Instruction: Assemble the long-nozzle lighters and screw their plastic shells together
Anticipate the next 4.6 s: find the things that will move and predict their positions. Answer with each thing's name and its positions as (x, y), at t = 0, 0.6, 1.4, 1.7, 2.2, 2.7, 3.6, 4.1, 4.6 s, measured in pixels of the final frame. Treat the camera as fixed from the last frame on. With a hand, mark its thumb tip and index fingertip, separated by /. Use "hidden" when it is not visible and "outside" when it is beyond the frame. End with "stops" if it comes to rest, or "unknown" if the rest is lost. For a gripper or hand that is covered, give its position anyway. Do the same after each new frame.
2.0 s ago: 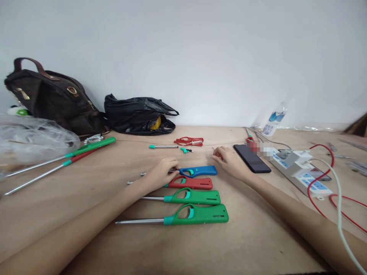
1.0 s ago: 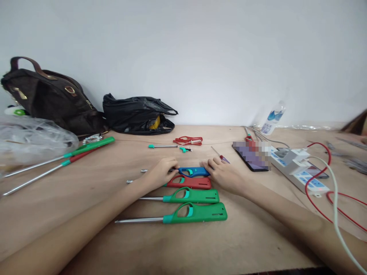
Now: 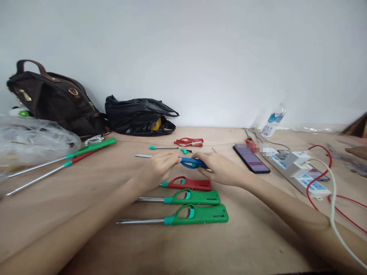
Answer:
blue long-nozzle lighter: (189, 162) (196, 162) (192, 172) (190, 174) (180, 153) (189, 167) stops
left hand: (177, 162)/(181, 164) (177, 162)/(179, 149) (186, 171)/(184, 176) (185, 174)/(185, 177) (167, 153)/(171, 151) (197, 168)/(199, 169) (194, 172)/(197, 173) stops
right hand: (199, 169)/(193, 163) (193, 166)/(196, 163) (197, 172)/(197, 175) (198, 173)/(197, 178) (203, 160)/(207, 157) (201, 172)/(200, 166) (239, 175)/(236, 177) (240, 174)/(236, 176) (229, 169)/(227, 171)

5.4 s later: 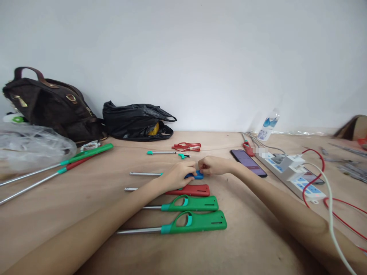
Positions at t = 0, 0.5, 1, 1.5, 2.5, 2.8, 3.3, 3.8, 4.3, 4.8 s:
right hand: (204, 172)/(204, 176) (202, 172)/(200, 175) (199, 171)/(204, 174) (204, 169)/(202, 174) (202, 170)/(201, 173) (200, 169)/(202, 171) (200, 170)/(201, 173) (202, 172)/(201, 174) (201, 169)/(202, 171) (212, 155)/(209, 155)

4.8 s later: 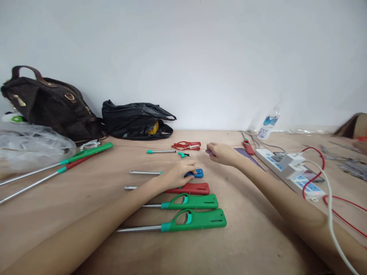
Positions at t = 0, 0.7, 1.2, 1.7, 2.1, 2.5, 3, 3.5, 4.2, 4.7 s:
small purple-handled screwdriver: (209, 152) (202, 151) (203, 150) (203, 150) (206, 152) (204, 156) (206, 155) (205, 157) stops
right hand: (212, 154)/(209, 154) (202, 147)/(200, 143) (201, 148)/(199, 145) (202, 149)/(200, 145) (201, 152)/(208, 149) (199, 151)/(202, 151) (203, 150)/(206, 151) (203, 152)/(204, 153) (203, 150)/(204, 150) (203, 152)/(207, 152)

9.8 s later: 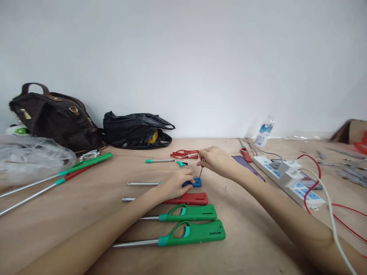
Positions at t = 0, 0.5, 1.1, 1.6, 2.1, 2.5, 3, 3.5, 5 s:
blue long-nozzle lighter: (183, 183) (183, 183) (183, 183) (183, 184) (183, 183) (183, 182) (184, 187) (176, 187) (176, 187)
small purple-handled screwdriver: (202, 167) (202, 166) (201, 165) (201, 166) (199, 165) (216, 142) (218, 169) stops
red plastic shell half: (184, 155) (184, 155) (184, 155) (184, 155) (184, 155) (184, 155) (184, 155) (182, 155) (186, 174)
left hand: (191, 186)/(193, 187) (191, 185)/(193, 187) (192, 186)/(194, 188) (192, 186)/(192, 188) (192, 186)/(193, 188) (192, 185)/(193, 187) (194, 188)/(196, 192) (186, 178)/(188, 182) (168, 162)/(171, 162)
right hand: (198, 163)/(202, 162) (197, 163)/(202, 164) (197, 164)/(201, 162) (200, 164)/(199, 165) (193, 164)/(200, 162) (214, 147)/(214, 147) (214, 163)/(215, 162) (193, 159)/(192, 155) (196, 162)/(194, 161)

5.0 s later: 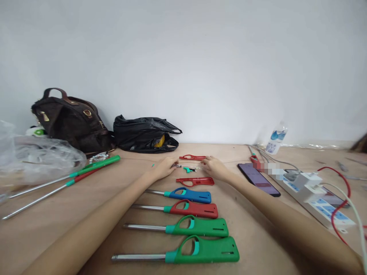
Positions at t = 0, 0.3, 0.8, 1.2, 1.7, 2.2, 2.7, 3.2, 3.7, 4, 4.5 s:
metal nozzle tube with teal tip and wires: (173, 166) (173, 163) (176, 168) (176, 170) (176, 173) (175, 176) (169, 178) (169, 179) (170, 180) stops
left hand: (175, 167)/(178, 167) (176, 164)/(181, 165) (174, 170)/(183, 170) (174, 171)/(182, 171) (175, 174)/(183, 174) (176, 177)/(184, 177) (177, 176)/(183, 177) (177, 179)/(181, 181) stops
right hand: (204, 168)/(202, 167) (204, 164)/(203, 166) (205, 169)/(204, 171) (206, 172)/(203, 174) (205, 173)/(204, 173) (204, 177)/(202, 178) (204, 179)/(203, 181) (205, 179)/(203, 182) (205, 180)/(203, 183) (206, 180)/(203, 181) (200, 188)/(203, 189)

